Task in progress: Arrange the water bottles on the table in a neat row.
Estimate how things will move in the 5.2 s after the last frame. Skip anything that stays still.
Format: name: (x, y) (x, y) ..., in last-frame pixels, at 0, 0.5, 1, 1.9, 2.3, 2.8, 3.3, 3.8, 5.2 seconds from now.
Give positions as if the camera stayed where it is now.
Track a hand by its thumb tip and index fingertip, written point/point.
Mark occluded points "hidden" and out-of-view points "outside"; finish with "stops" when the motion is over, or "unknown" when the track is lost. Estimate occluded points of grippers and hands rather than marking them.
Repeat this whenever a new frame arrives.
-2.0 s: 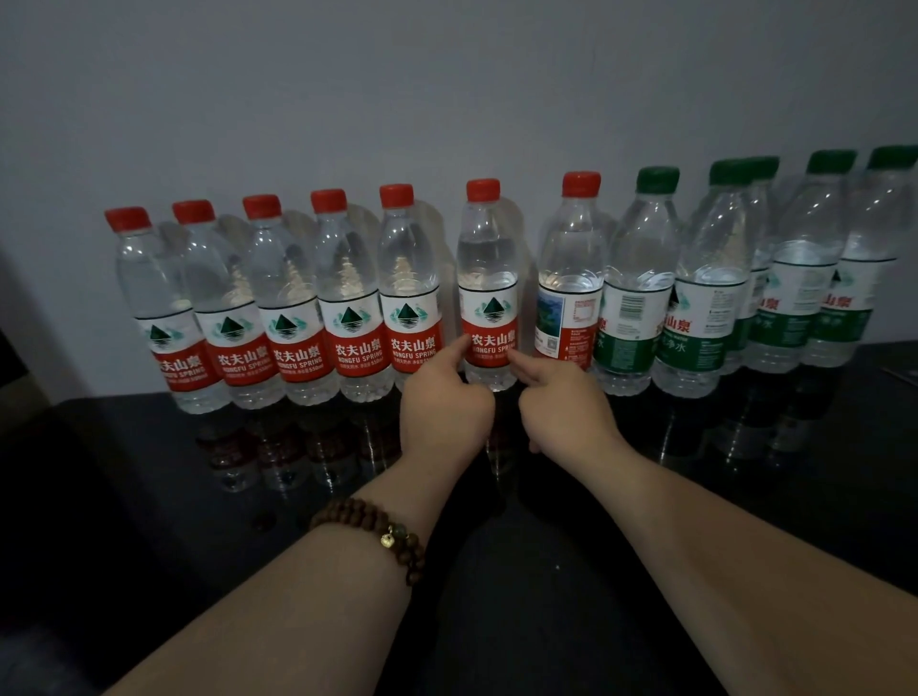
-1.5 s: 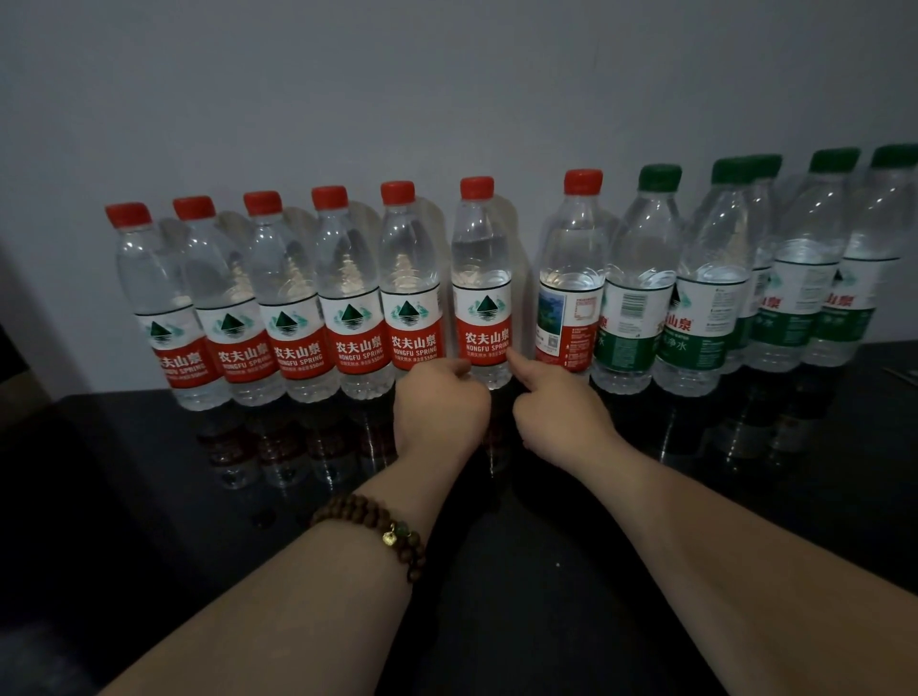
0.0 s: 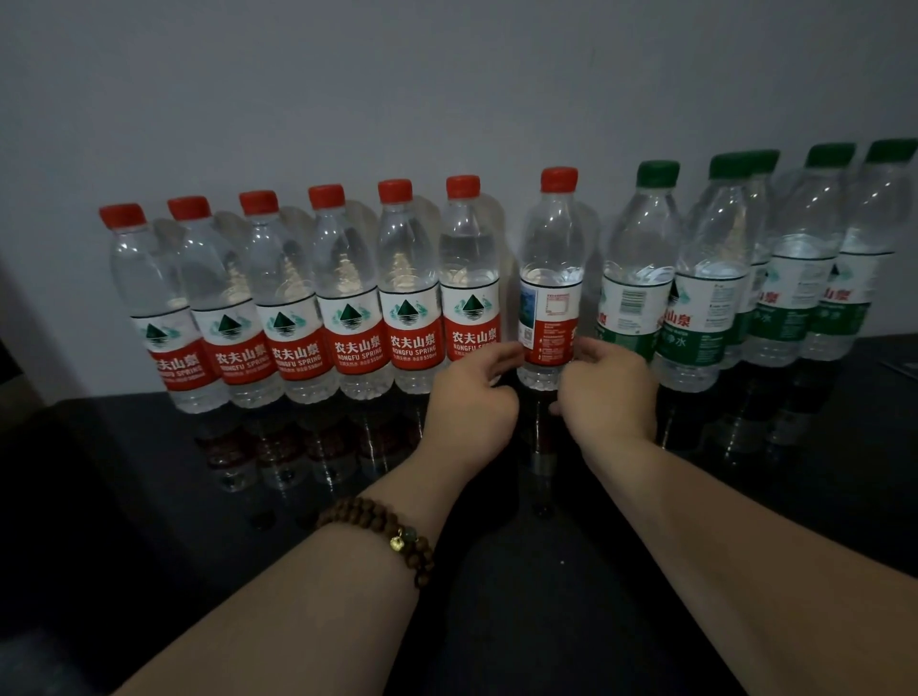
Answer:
red-capped water bottle: (551, 278) (536, 277) stops
green-capped water bottle: (638, 276) (638, 276) (638, 276) (638, 276) (638, 276) (638, 276) (644, 276) (637, 276) (602, 270)
left hand: (498, 403)/(516, 342) (513, 414)/(517, 332) (510, 414)/(507, 338) (510, 419)/(515, 338) (508, 418)/(513, 337) (501, 406)/(516, 381) (599, 391)/(601, 348) (615, 401)/(614, 339) (615, 399)/(584, 338)
right hand: (568, 368)/(548, 340) (557, 366)/(550, 335) (558, 371)/(553, 337) (554, 368)/(546, 336) (552, 369)/(544, 336) (611, 387)/(575, 367) (694, 381)/(663, 361) (664, 392)/(635, 345) (646, 404)/(617, 332)

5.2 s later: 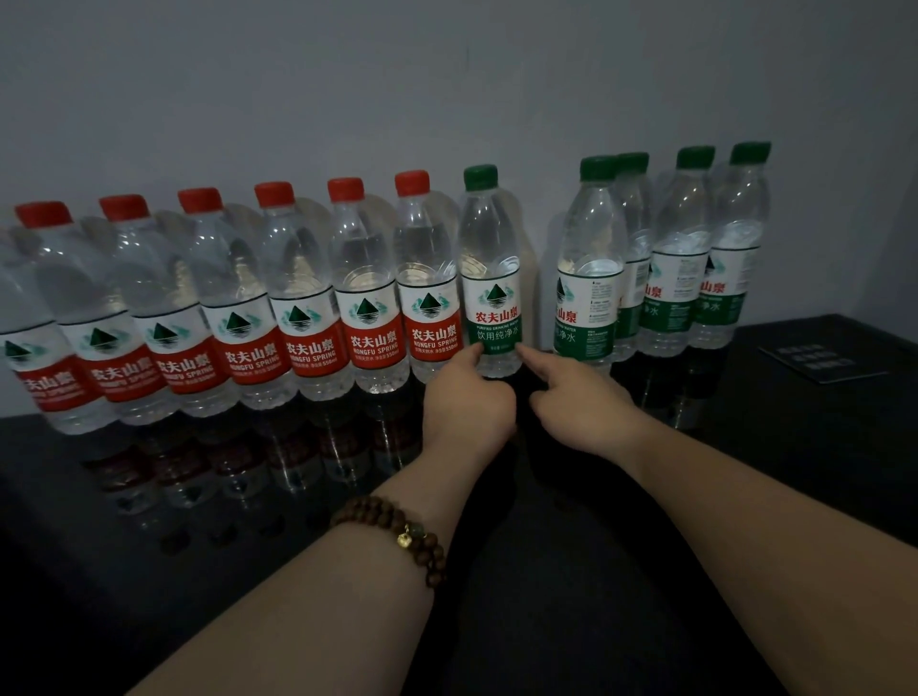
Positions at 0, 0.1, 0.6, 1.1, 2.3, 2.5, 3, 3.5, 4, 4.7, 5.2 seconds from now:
green-capped water bottle: (591, 270) (591, 270) (591, 270) (591, 270) (588, 270) (582, 273) (576, 273) (572, 272) (565, 271) (554, 269) (551, 266)
left hand: (500, 397)/(482, 338) (498, 394)/(480, 337) (495, 394)/(484, 340) (496, 394)/(484, 336) (566, 424)/(565, 349) (563, 424)/(554, 346) (549, 416)/(559, 352) (556, 417)/(548, 356) (550, 415)/(547, 363) (560, 419)/(551, 350) (560, 403)/(550, 346)
right hand: (539, 400)/(517, 330) (535, 402)/(512, 332) (533, 398)/(507, 333) (538, 402)/(514, 331) (623, 352)/(606, 321) (626, 354)/(605, 330) (615, 355)/(599, 331) (614, 354)/(595, 337) (608, 348)/(593, 341) (587, 355)/(571, 335) (580, 363)/(550, 339)

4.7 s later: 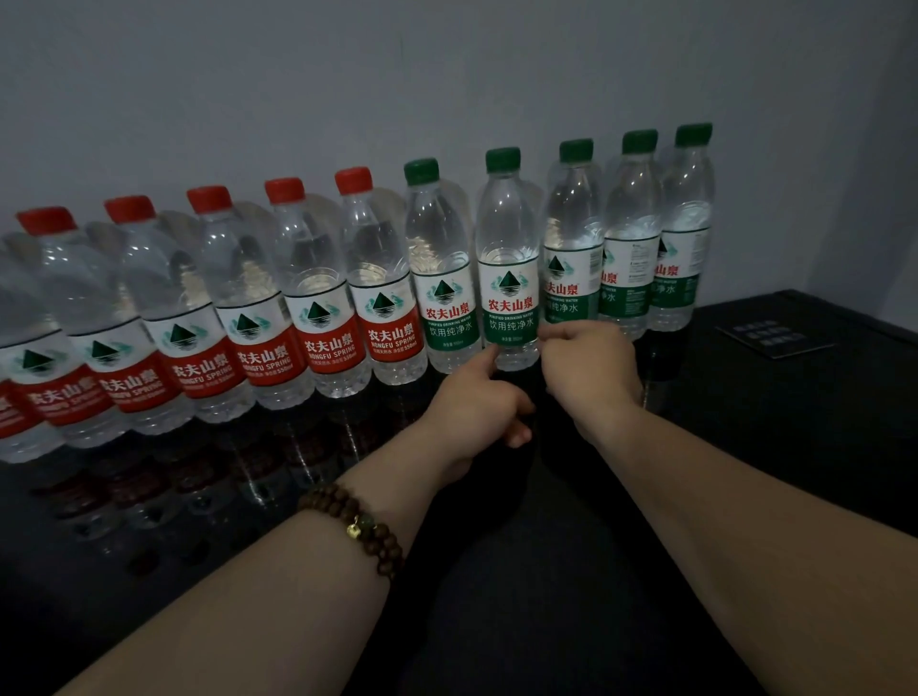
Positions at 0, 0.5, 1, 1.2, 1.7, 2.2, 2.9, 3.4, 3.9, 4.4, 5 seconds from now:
left hand: (523, 410)/(512, 341) (522, 394)/(511, 337) (520, 394)/(491, 343) (515, 397)/(498, 338) (516, 397)/(493, 339) (576, 366)/(577, 332) (553, 361)/(556, 318) (572, 356)/(586, 315) (575, 357)/(584, 318) (551, 360)/(572, 349) (556, 357)/(576, 341)
right hand: (546, 344)/(531, 325) (539, 353)/(508, 330) (540, 365)/(514, 317) (540, 363)/(522, 312) (566, 347)/(537, 318) (611, 332)/(589, 306) (606, 326)/(594, 296) (604, 327)/(592, 298) (604, 331)/(589, 305) (605, 331)/(584, 307) (611, 333)/(588, 306)

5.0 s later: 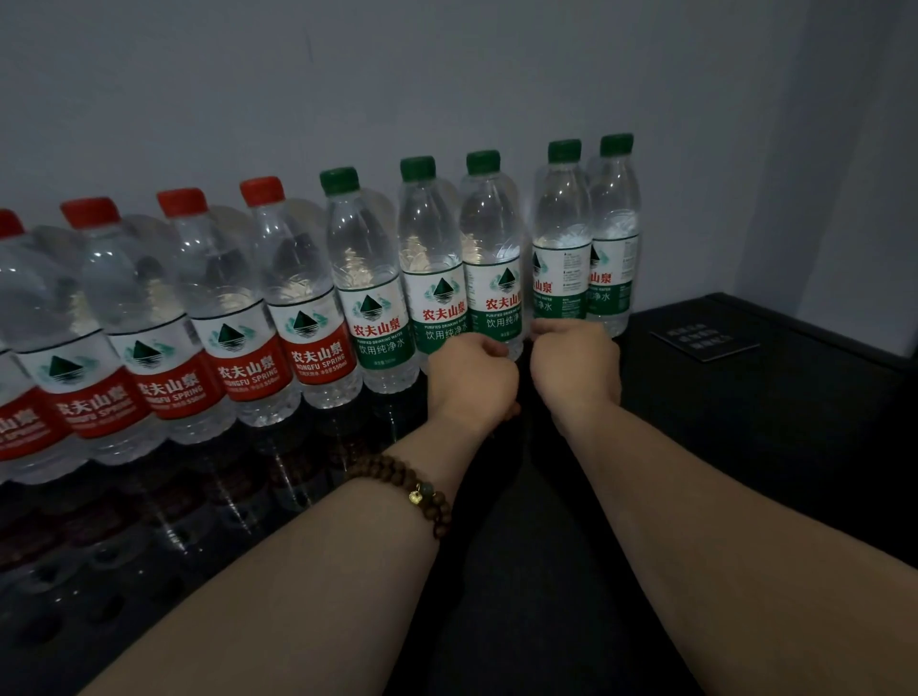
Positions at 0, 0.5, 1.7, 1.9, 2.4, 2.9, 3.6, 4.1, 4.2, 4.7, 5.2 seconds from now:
left hand: (494, 371)/(514, 353) (514, 380)/(529, 325) (513, 392)/(522, 317) (513, 394)/(521, 316) (518, 387)/(515, 320) (521, 389)/(521, 323) (515, 382)/(518, 326) (516, 381)/(531, 334) (518, 383)/(535, 334) (522, 388)/(545, 341) (592, 318)/(592, 299)
right hand: (548, 344)/(524, 317) (598, 327)/(604, 298) (579, 329)/(568, 297) (578, 330)/(567, 299) (573, 334)/(565, 301) (583, 327)/(574, 302) (579, 334)/(565, 306) (602, 334)/(593, 317) (603, 332)/(598, 330) (640, 309)/(632, 298) (602, 294)/(629, 291)

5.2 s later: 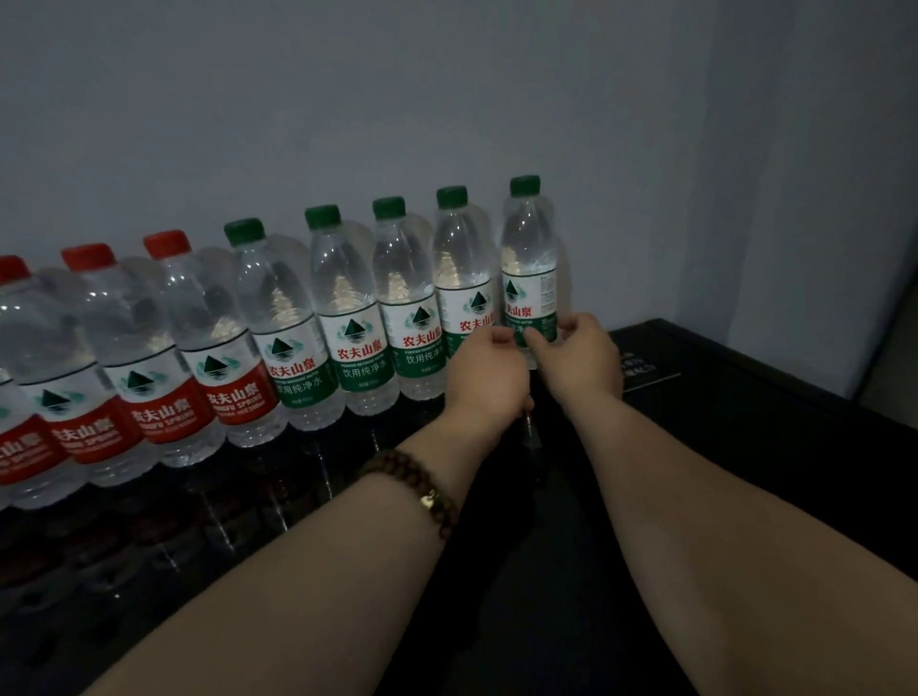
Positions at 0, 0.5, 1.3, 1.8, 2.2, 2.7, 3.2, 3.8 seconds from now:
left hand: (508, 352)/(511, 334) (543, 386)/(551, 325) (524, 376)/(541, 362) (512, 375)/(526, 368) (509, 374)/(524, 362) (511, 372)/(524, 360) (504, 363)/(514, 360) (503, 357)/(513, 366)
right hand: (526, 327)/(556, 322) (570, 327)/(567, 328) (551, 334)/(537, 327) (550, 342)/(528, 329) (554, 336)/(544, 345) (554, 342)/(550, 359) (522, 327)/(530, 342) (516, 331)/(540, 337)

